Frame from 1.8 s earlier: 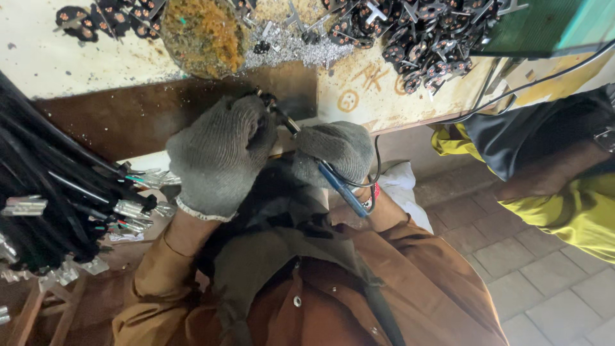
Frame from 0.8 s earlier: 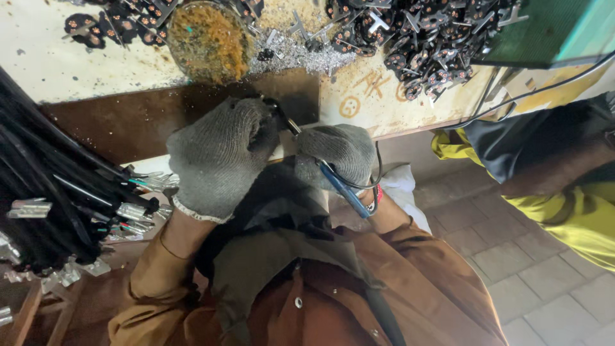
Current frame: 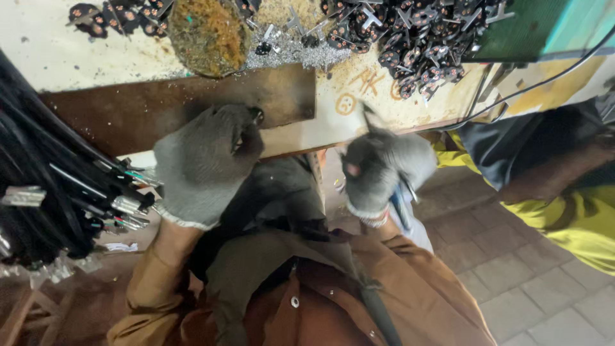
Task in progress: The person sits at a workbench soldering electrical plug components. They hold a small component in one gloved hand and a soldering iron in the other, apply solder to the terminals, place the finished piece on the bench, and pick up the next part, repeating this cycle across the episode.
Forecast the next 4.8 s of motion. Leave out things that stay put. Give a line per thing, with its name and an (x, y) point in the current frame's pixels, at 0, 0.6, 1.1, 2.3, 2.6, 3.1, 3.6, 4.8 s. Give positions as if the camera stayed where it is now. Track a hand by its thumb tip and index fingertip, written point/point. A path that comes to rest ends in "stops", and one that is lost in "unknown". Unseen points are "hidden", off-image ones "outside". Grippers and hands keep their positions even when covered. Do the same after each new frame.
blue-handled soldering iron: (394, 178) (371, 178) (343, 136) (337, 145) (339, 143) (342, 138) (360, 133) (311, 146)
small round black plug component: (256, 115) (269, 118) (267, 110) (263, 99) (266, 101) (276, 96) hidden (275, 110)
black cable with red and green wires: (150, 178) (162, 178) (165, 176) (270, 140) (270, 141) (281, 131) (199, 31) (283, 144)
left hand: (252, 124)/(251, 119) (263, 128)/(258, 131) (261, 117)/(255, 112) (251, 143)/(249, 135) (258, 148)/(257, 142) (266, 144)/(262, 136) (180, 76)/(184, 66) (268, 151)/(268, 140)
right hand: (367, 143)/(366, 128) (309, 142)/(317, 129) (291, 128)/(293, 94) (276, 144)/(283, 128) (272, 142)/(285, 127) (290, 136)/(295, 120) (357, 123)/(346, 103) (283, 146)/(297, 116)

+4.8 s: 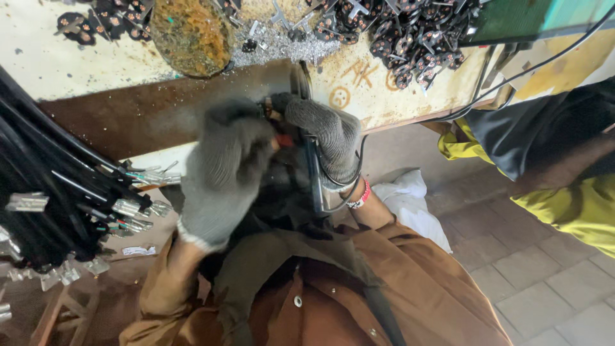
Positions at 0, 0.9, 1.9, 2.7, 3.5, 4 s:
blue-handled soldering iron: (310, 142) (313, 139) (320, 174) (327, 169) (313, 172) (349, 160)
black cable with red and green wires: (281, 141) (261, 111) (162, 178) stops
left hand: (267, 149)/(265, 138) (259, 123)/(251, 116) (268, 132)/(257, 130) (267, 134)/(258, 123) (272, 133)/(256, 123) (262, 127)/(260, 119)
right hand: (282, 144)/(294, 113) (282, 128)/(299, 108) (298, 175)/(301, 160) (301, 169)/(304, 150) (291, 166)/(291, 152) (319, 129)/(322, 129)

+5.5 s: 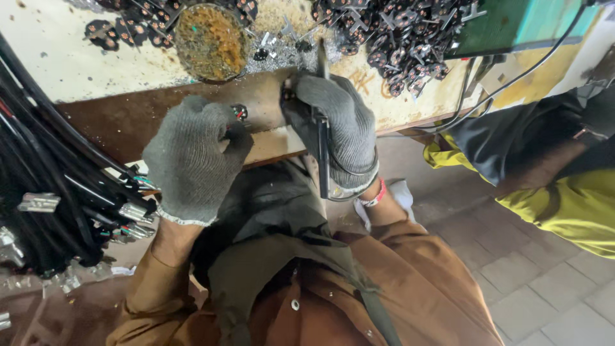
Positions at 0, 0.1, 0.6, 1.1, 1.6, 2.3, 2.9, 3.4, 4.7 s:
blue-handled soldering iron: (323, 125) (320, 130) (326, 143) (385, 177) (340, 134) (359, 122) (362, 115) (369, 119) (325, 144)
small round black plug component: (239, 112) (241, 115) (241, 114) (268, 122) (272, 127) hidden hidden hidden hidden
small round black plug component: (288, 93) (286, 91) (279, 85) stops
black cable with red and green wires: (146, 182) (145, 182) (145, 181) (172, 185) (172, 186) (293, 170) outside (53, 129) (53, 129)
black cable with red and green wires: hidden hidden hidden hidden hidden hidden hidden (54, 198) (270, 146)
left hand: (239, 133)/(232, 127) (238, 129)/(233, 125) (236, 129)/(232, 122) (268, 135)/(263, 129) (272, 146)/(260, 137) (259, 187)/(269, 158) (86, 124)/outside outside (264, 163)/(262, 154)
right hand: (287, 102)/(302, 88) (290, 112)/(297, 96) (289, 116)/(293, 109) (343, 148)/(343, 143) (304, 129)/(313, 129) (319, 100)/(339, 77) (338, 97)/(350, 88) (358, 96)/(369, 85) (278, 154)/(282, 134)

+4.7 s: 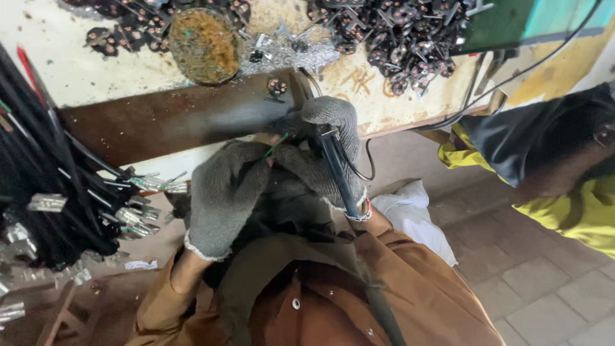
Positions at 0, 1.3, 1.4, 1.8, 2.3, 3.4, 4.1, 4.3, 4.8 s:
blue-handled soldering iron: (329, 144) (338, 150) (339, 147) (349, 142) (321, 133) (332, 168) (327, 166) (327, 161) (325, 167)
small round black plug component: (277, 87) (277, 87) (277, 87) (277, 87) (277, 90) (268, 106) stops
black cable with red and green wires: (273, 147) (280, 156) (280, 154) (288, 149) (201, 93) (175, 200) stops
left hand: (266, 163)/(264, 154) (271, 167)/(269, 158) (273, 162)/(270, 157) (282, 154)/(276, 153) (221, 91)/(206, 96) (259, 127)/(254, 114) (269, 117)/(263, 120) (265, 117)/(261, 116) (269, 126)/(261, 126)
right hand: (281, 155)/(285, 134) (273, 162)/(285, 144) (275, 160)/(291, 143) (292, 153)/(309, 134) (277, 115)/(301, 99) (303, 153)/(305, 139) (297, 157)/(301, 139) (298, 152)/(303, 134) (296, 164)/(299, 142)

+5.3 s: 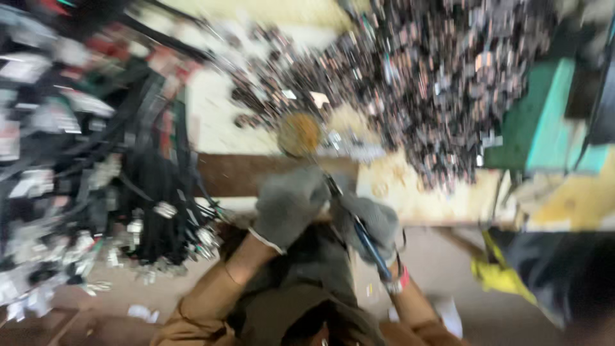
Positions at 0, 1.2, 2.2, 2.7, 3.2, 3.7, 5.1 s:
blue-handled soldering iron: (358, 226) (418, 244) (373, 215) (373, 214) (391, 230) (372, 235) (352, 221)
small round black plug component: hidden (324, 177) (317, 181) (317, 180) (314, 185) (313, 188) (312, 191)
black cable with red and green wires: hidden (240, 222) (234, 221) (233, 220) (227, 224) (223, 234) (304, 198)
left hand: (325, 188)/(317, 186) (322, 184)/(318, 185) (314, 188)/(310, 187) (314, 191)/(311, 187) (308, 198)/(309, 195) (308, 200)/(304, 199) (301, 197)/(300, 198)
right hand: (337, 219)/(343, 201) (415, 214)/(388, 215) (357, 194)/(359, 180) (352, 195)/(351, 186) (373, 220)/(365, 212) (350, 221)/(347, 218) (316, 210)/(323, 197)

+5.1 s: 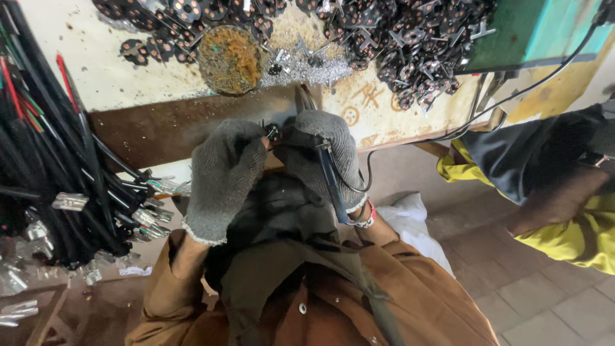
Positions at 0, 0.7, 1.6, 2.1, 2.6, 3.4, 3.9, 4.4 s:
blue-handled soldering iron: (324, 157) (336, 161) (344, 158) (336, 149) (362, 144) (323, 151) (320, 154) (322, 156)
small round black plug component: (271, 132) (282, 134) (266, 119) (278, 121) stops
black cable with red and green wires: (263, 140) (280, 155) (273, 142) (284, 141) (223, 107) (288, 162) (280, 136) (276, 130)
left hand: (260, 140)/(258, 141) (272, 164)/(272, 155) (266, 149)/(264, 142) (271, 150)/(270, 138) (215, 119)/(217, 117) (276, 161)/(270, 153) (276, 148)/(273, 140) (276, 142)/(269, 131)
right hand: (280, 151)/(285, 136) (283, 159)/(293, 145) (293, 157)/(297, 136) (303, 140)/(310, 127) (317, 128)/(322, 112) (287, 150)/(295, 122) (293, 143)/(294, 120) (285, 147)/(302, 122)

